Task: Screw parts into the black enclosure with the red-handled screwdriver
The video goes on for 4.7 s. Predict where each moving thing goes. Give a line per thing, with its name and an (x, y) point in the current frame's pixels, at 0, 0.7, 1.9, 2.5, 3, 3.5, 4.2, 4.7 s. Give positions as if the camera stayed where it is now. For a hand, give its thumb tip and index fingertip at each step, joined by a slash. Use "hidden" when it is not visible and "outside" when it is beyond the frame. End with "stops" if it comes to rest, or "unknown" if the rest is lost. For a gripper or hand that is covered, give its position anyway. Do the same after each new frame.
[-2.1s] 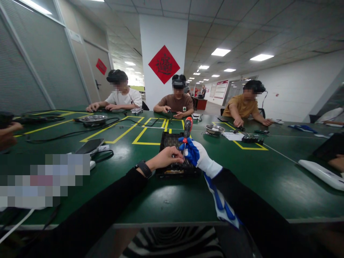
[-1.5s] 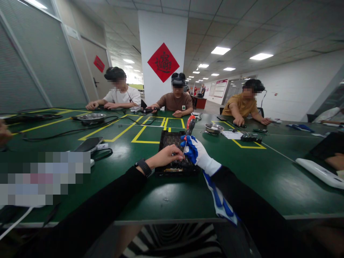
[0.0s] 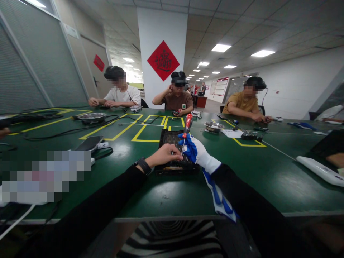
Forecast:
left hand: (183, 158)/(181, 160) (183, 160)/(183, 161) (182, 159)/(182, 159) (182, 160)/(181, 161) (182, 158)/(182, 159) (182, 159)/(182, 159) (182, 159)/(183, 160) (170, 138)/(172, 143)

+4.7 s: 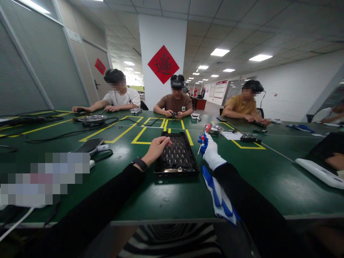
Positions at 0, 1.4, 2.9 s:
left hand: (170, 140)/(172, 146) (159, 146)/(158, 145) (152, 141)/(148, 150)

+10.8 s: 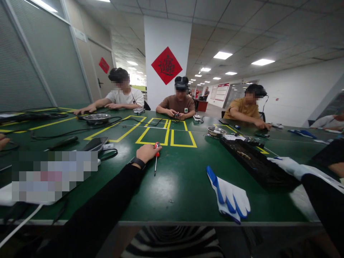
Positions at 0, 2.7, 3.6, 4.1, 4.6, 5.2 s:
red-handled screwdriver: (157, 152) (159, 139) (206, 139) (202, 146) stops
black enclosure: (255, 163) hidden (180, 161) stops
left hand: (161, 147)/(154, 154) (158, 135)/(159, 143) (167, 145)/(160, 152) (168, 145)/(163, 153) (168, 145)/(164, 152) (168, 145)/(165, 152)

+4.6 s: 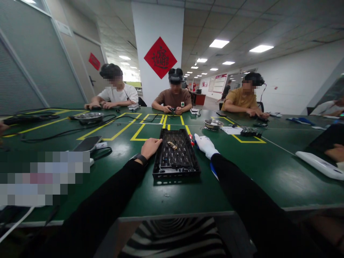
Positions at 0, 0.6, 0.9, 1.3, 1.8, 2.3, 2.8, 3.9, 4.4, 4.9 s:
small yellowish circuit board: (172, 145) (172, 145) (172, 145) (172, 145) (168, 150) (168, 163) (166, 166) stops

